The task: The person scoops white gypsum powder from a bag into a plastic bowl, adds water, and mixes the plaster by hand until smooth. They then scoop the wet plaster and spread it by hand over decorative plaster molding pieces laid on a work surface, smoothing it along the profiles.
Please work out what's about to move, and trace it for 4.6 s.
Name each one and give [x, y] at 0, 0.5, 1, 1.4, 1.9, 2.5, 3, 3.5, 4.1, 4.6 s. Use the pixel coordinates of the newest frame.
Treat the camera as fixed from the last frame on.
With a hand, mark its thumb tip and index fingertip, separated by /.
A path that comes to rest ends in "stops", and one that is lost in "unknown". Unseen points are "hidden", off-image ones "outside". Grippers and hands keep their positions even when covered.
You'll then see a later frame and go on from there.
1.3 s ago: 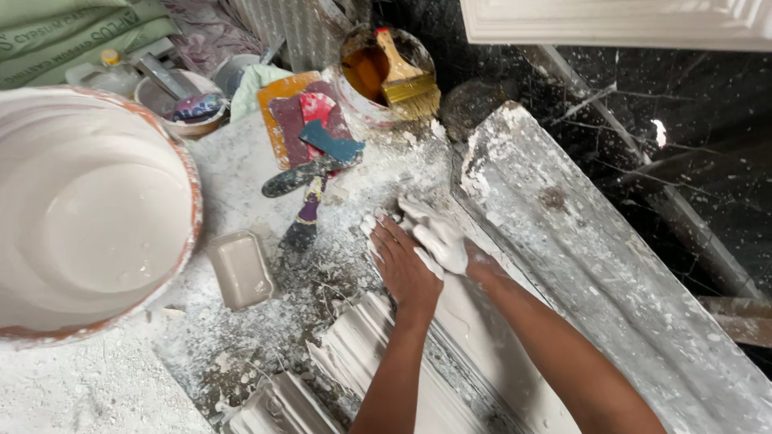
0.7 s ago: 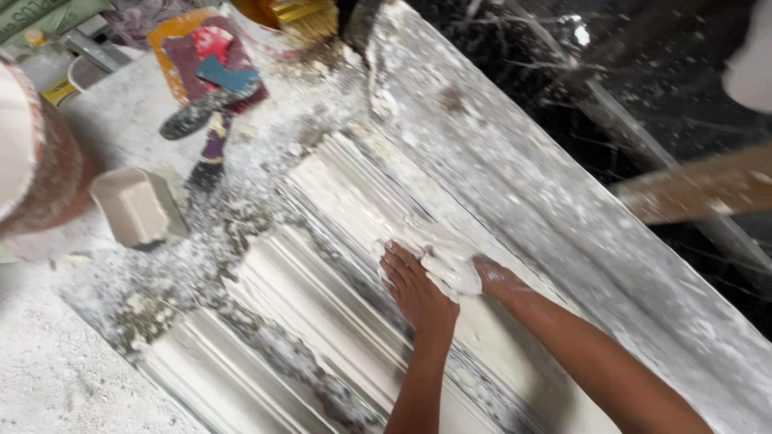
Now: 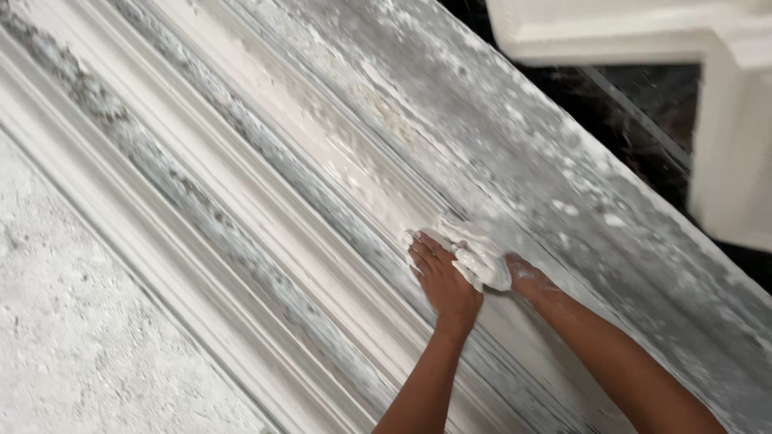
long wet-plaster-coated cornice molding: [380, 199] [380, 199] [380, 199] [380, 199] [380, 199] [380, 199] [380, 199] [380, 199] [380, 199] outside
left hand: [471, 259]/[422, 236] [621, 400]/[564, 368] outside outside outside outside outside outside outside outside
right hand: [460, 253]/[446, 225] [622, 397]/[598, 363] outside outside outside outside outside outside outside outside

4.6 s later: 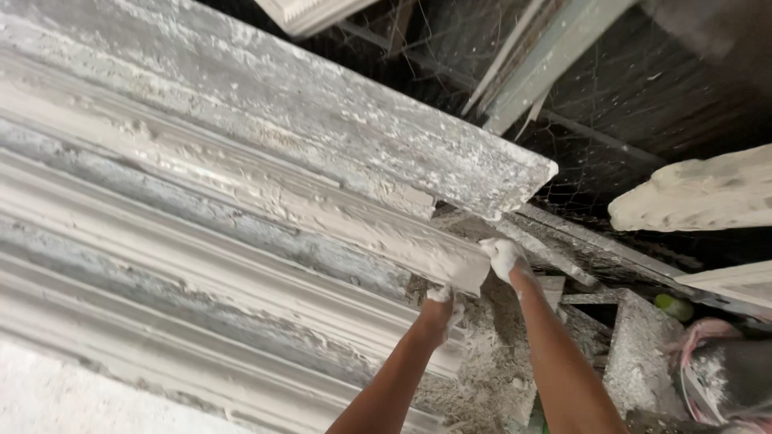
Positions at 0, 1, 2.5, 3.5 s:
long wet-plaster-coated cornice molding: [241, 178] [208, 170] [191, 166] [369, 238]
left hand: [455, 283]/[456, 286] [445, 282]/[449, 280] [445, 281]/[449, 278] outside
right hand: [484, 245]/[479, 242] [469, 253]/[472, 252] [481, 246]/[483, 240] outside

